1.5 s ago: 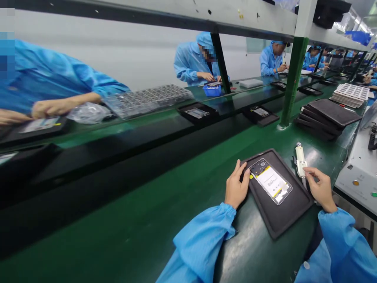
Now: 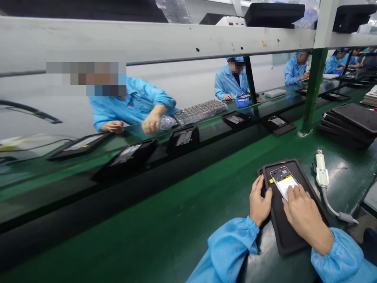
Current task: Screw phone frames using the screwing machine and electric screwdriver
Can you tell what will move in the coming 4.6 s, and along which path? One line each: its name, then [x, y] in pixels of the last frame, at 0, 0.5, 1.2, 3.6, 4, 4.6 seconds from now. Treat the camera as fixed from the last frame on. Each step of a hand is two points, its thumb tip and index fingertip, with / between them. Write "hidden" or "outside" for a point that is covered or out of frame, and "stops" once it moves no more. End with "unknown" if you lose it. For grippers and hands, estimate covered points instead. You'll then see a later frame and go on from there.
phone with exposed battery and yellow tab: [287, 186] [288, 194] [265, 204] hidden hidden hidden
black foam tray: [293, 206] [293, 206] [271, 219] hidden hidden hidden
black foam tray: hidden hidden hidden hidden [264, 138] [284, 186]
phone with exposed battery and yellow tab: hidden hidden hidden hidden [270, 133] [286, 168]
left hand: [268, 188]/[264, 175] [267, 189]/[264, 174] [233, 250]/[228, 222] unknown
right hand: [288, 198]/[287, 188] [304, 190]/[305, 174] [281, 212]/[284, 193] [287, 212]/[293, 199] [290, 216]/[293, 202] [317, 207]/[313, 193]

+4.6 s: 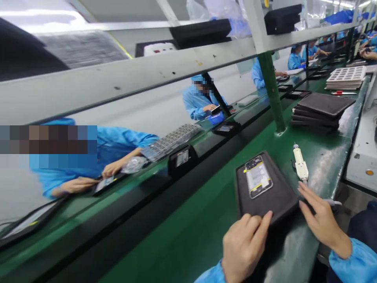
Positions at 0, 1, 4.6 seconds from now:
black foam tray: [265, 193] [273, 199] [273, 199]
phone with exposed battery and yellow tab: [258, 176] [274, 174] [346, 189]
left hand: [262, 225]/[275, 210] [271, 172]/[270, 176] [355, 180]/[354, 174]
right hand: [299, 203]/[293, 189] [294, 195]/[284, 183] unknown

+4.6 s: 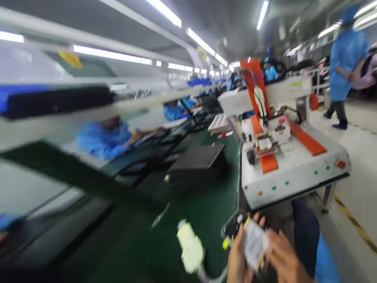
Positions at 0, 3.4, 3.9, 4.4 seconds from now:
phone with exposed battery and yellow tab: [247, 238] [254, 255] [258, 252] [262, 250]
phone with exposed battery and yellow tab: [265, 144] hidden outside outside
left hand: [248, 223]/[251, 212] [256, 247]/[263, 232] unknown

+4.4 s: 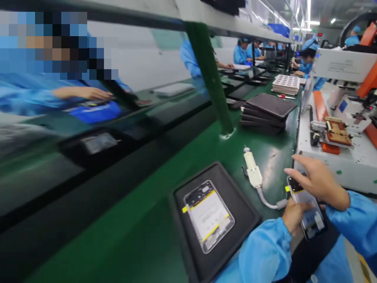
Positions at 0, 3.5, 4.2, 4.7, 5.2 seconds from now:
phone with exposed battery and yellow tab: [209, 215] [209, 215] [218, 212] [183, 235] [214, 214]

